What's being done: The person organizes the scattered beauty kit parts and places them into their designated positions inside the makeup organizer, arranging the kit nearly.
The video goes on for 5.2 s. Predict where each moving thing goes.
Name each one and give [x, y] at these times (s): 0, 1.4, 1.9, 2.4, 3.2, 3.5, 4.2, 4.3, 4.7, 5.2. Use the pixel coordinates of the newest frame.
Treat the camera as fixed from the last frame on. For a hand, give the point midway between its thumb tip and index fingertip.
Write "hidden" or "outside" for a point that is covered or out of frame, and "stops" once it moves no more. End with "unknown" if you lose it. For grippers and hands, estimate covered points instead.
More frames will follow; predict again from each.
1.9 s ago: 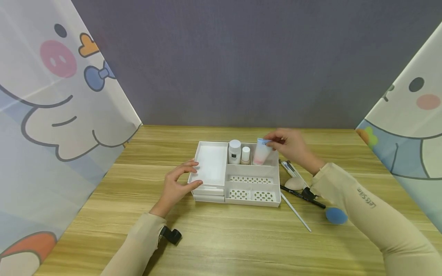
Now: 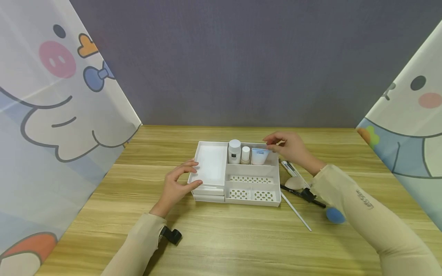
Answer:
beige BB cream tube with black cap: hidden [335, 188] [335, 188] [335, 188] [335, 188] [334, 188] [333, 185] [333, 184] [332, 183] [329, 177]
right hand: [267, 145] [312, 148] [336, 161] unknown

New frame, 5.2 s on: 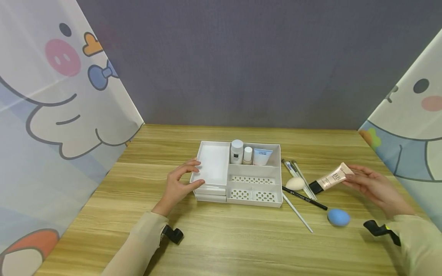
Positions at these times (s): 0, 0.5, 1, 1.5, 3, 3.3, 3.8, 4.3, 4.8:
beige BB cream tube with black cap: [331, 179] [331, 170] [324, 167] [320, 164] [295, 157] [288, 155] [282, 152] [278, 153] [276, 154]
right hand: [355, 175] [355, 164] [345, 160] [338, 154] [311, 144] [305, 142] [296, 140] [291, 143] [287, 145]

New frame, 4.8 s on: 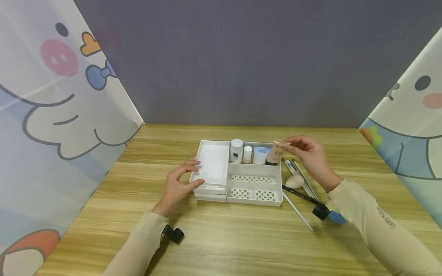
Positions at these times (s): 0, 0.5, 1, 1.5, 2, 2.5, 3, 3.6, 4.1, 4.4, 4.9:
right hand: [287, 143] [285, 145] [283, 150] [281, 153] [281, 154] [290, 153] [299, 164] [302, 187] [302, 197] [302, 201] [302, 202]

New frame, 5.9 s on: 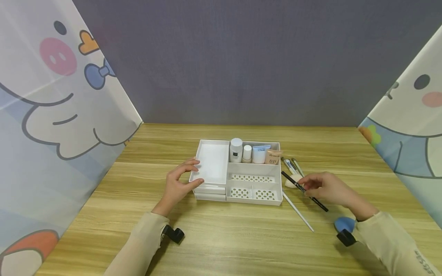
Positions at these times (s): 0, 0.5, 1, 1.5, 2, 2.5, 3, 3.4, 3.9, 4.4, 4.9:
black eyeliner pencil: [305, 191] [303, 185] [295, 178] [279, 172] [266, 170] [258, 171] [254, 173] [251, 174] [251, 178] hidden hidden
right hand: [305, 193] [304, 184] [296, 178] [280, 172] [266, 171] [256, 172] [253, 174] [253, 176] [253, 178] [255, 178] [262, 172]

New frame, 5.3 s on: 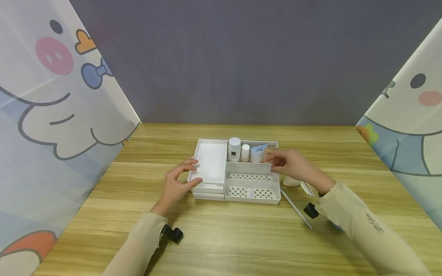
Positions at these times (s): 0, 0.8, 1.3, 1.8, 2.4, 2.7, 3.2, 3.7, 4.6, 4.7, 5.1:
cream egg-shaped makeup sponge: [291, 182] [291, 182] [292, 179] [291, 178] [290, 177] [290, 175] [290, 171] [288, 170] [268, 176] [266, 178] [255, 182]
right hand: [270, 166] [292, 175] [299, 179] [297, 181] [297, 181] [296, 178] [297, 175] [295, 174] [276, 182] [272, 184] [261, 189]

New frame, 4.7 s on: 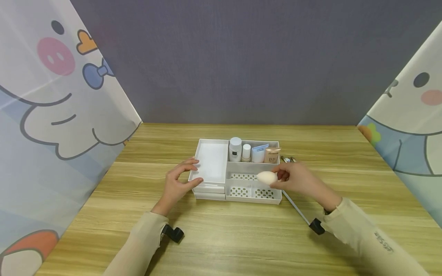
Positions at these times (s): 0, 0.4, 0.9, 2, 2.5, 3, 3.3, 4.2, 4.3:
cream egg-shaped makeup sponge: [267, 178] [256, 182] [244, 187] stops
right hand: [274, 184] [262, 189] [250, 194] [243, 194] [254, 187] [272, 185] [287, 184] [317, 199] [322, 203]

